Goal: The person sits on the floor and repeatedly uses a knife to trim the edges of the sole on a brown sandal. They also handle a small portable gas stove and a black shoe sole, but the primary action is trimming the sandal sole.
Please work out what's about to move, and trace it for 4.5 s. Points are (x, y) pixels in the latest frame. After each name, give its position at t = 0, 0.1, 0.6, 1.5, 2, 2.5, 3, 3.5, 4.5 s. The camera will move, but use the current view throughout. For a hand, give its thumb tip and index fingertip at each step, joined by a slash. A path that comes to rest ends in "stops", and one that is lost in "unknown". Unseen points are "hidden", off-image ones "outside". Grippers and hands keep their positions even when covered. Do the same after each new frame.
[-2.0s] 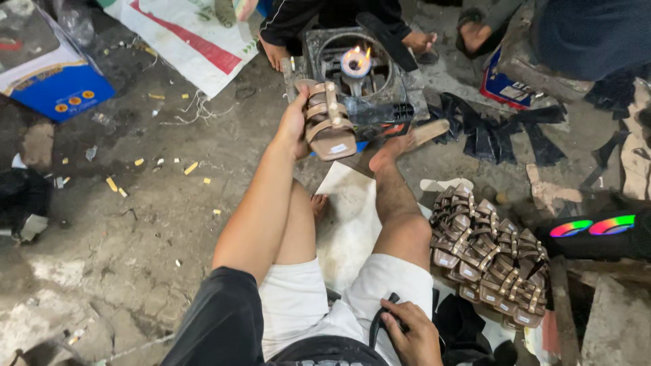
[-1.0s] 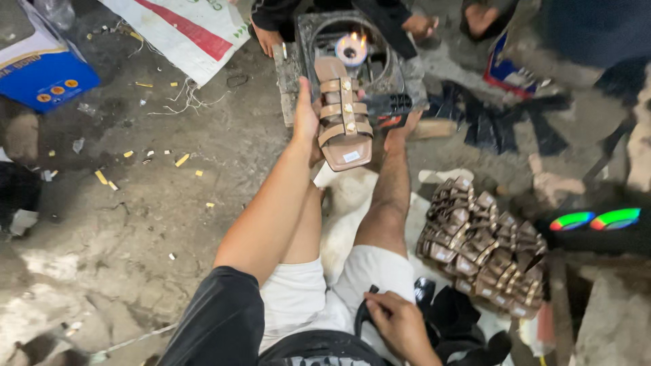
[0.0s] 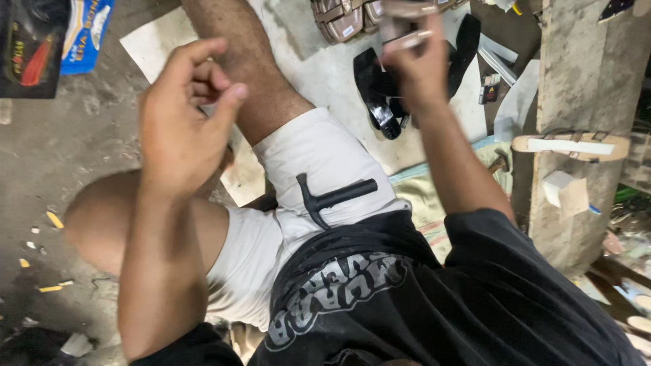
brown studded sandal with size sticker: (409, 22) (472, 1) hidden hidden hidden hidden hidden hidden hidden
brown sandal with long white strip underneath: (572, 146) (572, 146) (572, 146) (572, 146) (474, 128) (522, 86) (383, 41) (344, 80) (308, 113)
left hand: (244, 89)/(218, 40) (229, 81)/(216, 41) (243, 82)/(208, 36) (332, 181)/(295, 183) (285, 175)/(252, 166) (312, 125)/(294, 106) (314, 123)/(276, 100) (269, 166)/(245, 152) (267, 152)/(232, 165)
right hand: (387, 52)/(413, 4) (453, 14)/outside unknown

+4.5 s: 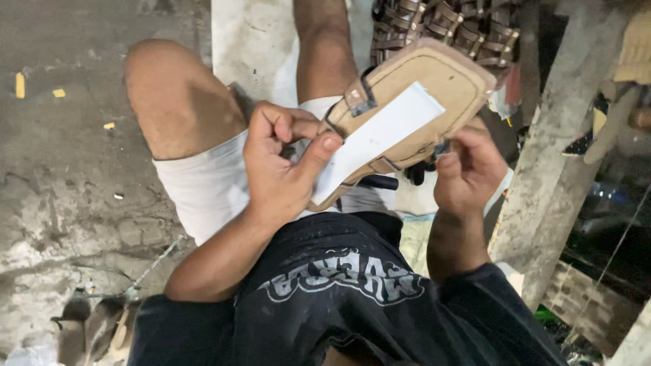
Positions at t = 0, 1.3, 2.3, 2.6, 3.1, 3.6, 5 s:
brown sandal with long white strip underneath: (397, 122) (362, 68) (375, 26) (403, 55) (275, 58) (136, 101) (491, 189)
left hand: (334, 138)/(293, 135) (311, 100)/(297, 102) (357, 127)/(322, 95) (312, 114)/(324, 79) (206, 59)/(228, 12) (204, 63)/(285, 36) outside
right hand: (431, 159)/(436, 133) (398, 143)/(372, 127) (365, 136)/(361, 126) (400, 112)/(401, 86) (364, 130)/(363, 97) (348, 159)/(367, 114) (506, 182)/(507, 189)

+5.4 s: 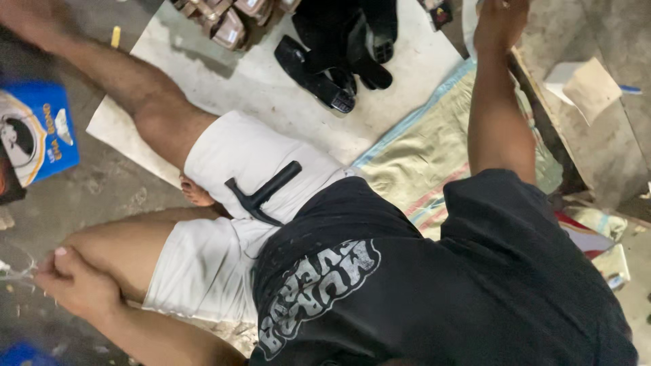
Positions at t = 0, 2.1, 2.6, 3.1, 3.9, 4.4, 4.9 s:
black rubber shoe sole: hidden hidden outside (32, 204) (163, 208) (160, 206) (211, 248)

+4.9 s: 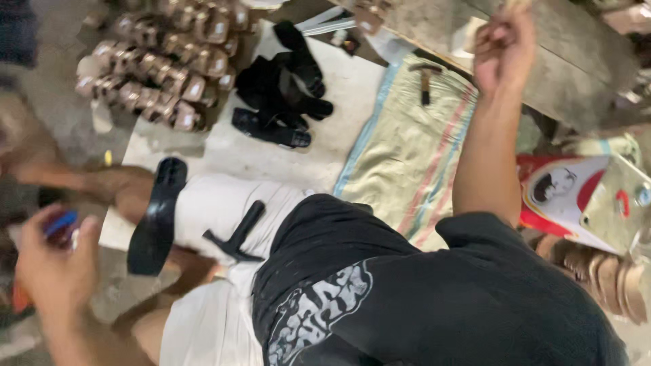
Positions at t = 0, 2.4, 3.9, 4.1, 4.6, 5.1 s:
brown sandal with short cream strip underneath: (515, 8) (5, 257) (192, 229) (192, 231) (189, 242) (182, 244)
black rubber shoe sole: (158, 216) (158, 216) (187, 160) (168, 85) (208, 216) (201, 236)
left hand: (99, 225)/(60, 216) outside (171, 227)/(156, 212) (180, 229)/(161, 218) (161, 249)/(163, 220) (185, 259)/(160, 227)

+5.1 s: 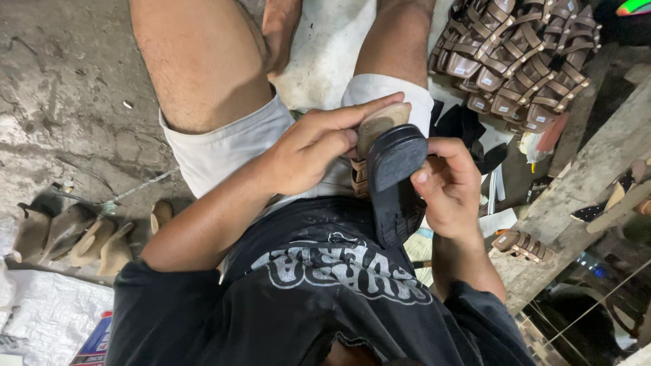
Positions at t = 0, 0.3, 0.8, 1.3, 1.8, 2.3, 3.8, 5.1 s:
brown sandal with short cream strip underneath: (374, 140) (366, 148) (363, 156) (372, 155) (390, 140) (414, 116) (406, 131) (406, 119)
black rubber shoe sole: (395, 183) (389, 174) (389, 173) (395, 171) (384, 150) (446, 133) (420, 157) (415, 146)
left hand: (350, 139)/(396, 102) (355, 141)/(397, 104) (362, 144)/(398, 107) (388, 161)/(393, 111) (363, 118)/(365, 86) (363, 196)/(360, 134) (415, 158)/(426, 93) (423, 84)/(412, 80)
right hand: (418, 174)/(420, 152) (412, 166)/(419, 144) (409, 168)/(416, 145) (396, 172)/(406, 143) (398, 182)/(404, 148) (487, 103)/(488, 104) (450, 138)/(469, 126) (432, 93)/(428, 85)

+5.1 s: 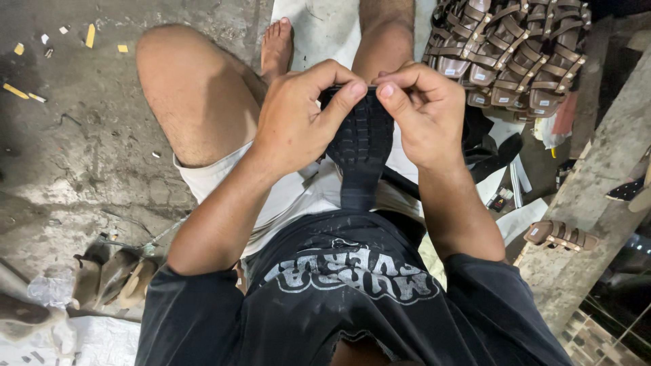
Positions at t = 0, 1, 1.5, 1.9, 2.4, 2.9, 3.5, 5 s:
brown sandal with short cream strip underneath: (361, 117) (337, 91) (335, 89) (337, 84) (424, 143) (399, 148) (372, 137) (375, 73)
black rubber shoe sole: (360, 142) (358, 94) (356, 93) (358, 90) (452, 143) (409, 136) (369, 125) hidden
left hand: (360, 82)/(355, 80) (390, 119)/(390, 109) (394, 123)/(386, 105) (393, 122)/(383, 102) (434, 174)/(424, 127) (382, 191)/(385, 149) (361, 158)/(348, 125) (355, 145)/(308, 88)
right hand: (382, 88)/(380, 80) (396, 120)/(409, 99) (410, 129)/(417, 110) (423, 130)/(424, 110) (479, 202)/(492, 161) (409, 197)/(413, 160) (361, 147)/(367, 134) (363, 129)/(365, 111)

